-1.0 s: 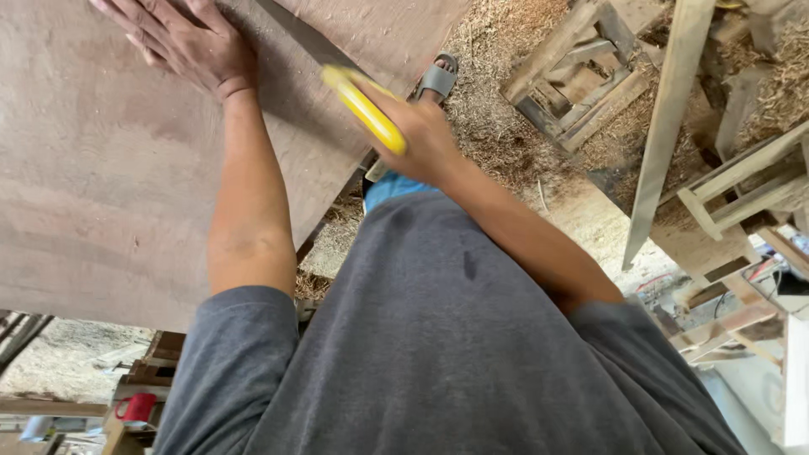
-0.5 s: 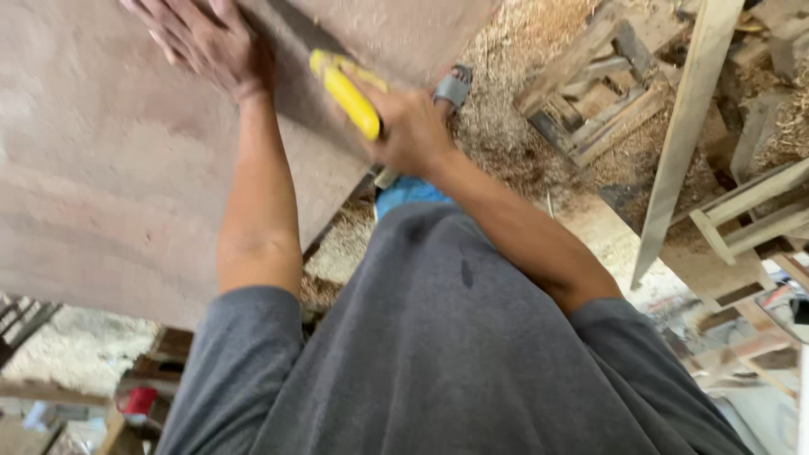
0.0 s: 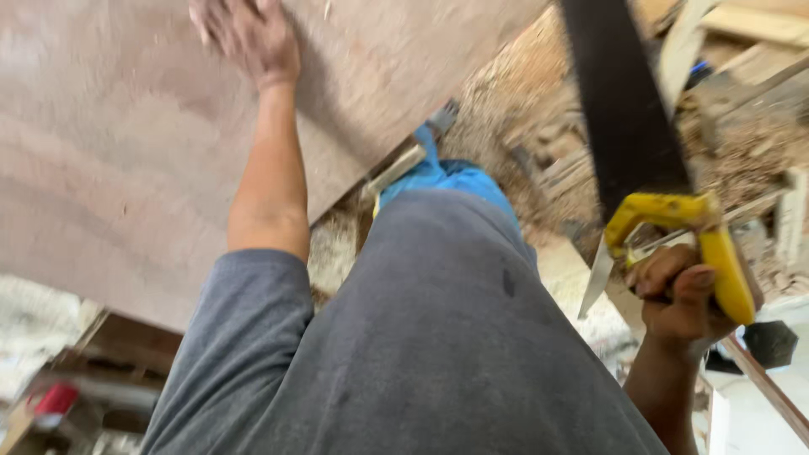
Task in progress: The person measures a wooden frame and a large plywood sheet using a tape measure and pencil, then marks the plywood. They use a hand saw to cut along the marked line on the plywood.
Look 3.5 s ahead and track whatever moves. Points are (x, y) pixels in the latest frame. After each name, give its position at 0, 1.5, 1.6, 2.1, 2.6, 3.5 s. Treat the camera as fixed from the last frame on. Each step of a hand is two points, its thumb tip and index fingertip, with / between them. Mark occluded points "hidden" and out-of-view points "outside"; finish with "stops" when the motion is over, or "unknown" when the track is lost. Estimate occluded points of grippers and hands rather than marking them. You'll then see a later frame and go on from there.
hand saw with yellow handle: (642, 158) outside outside hidden outside hidden
left hand: outside outside outside (484, 2)/outside outside outside

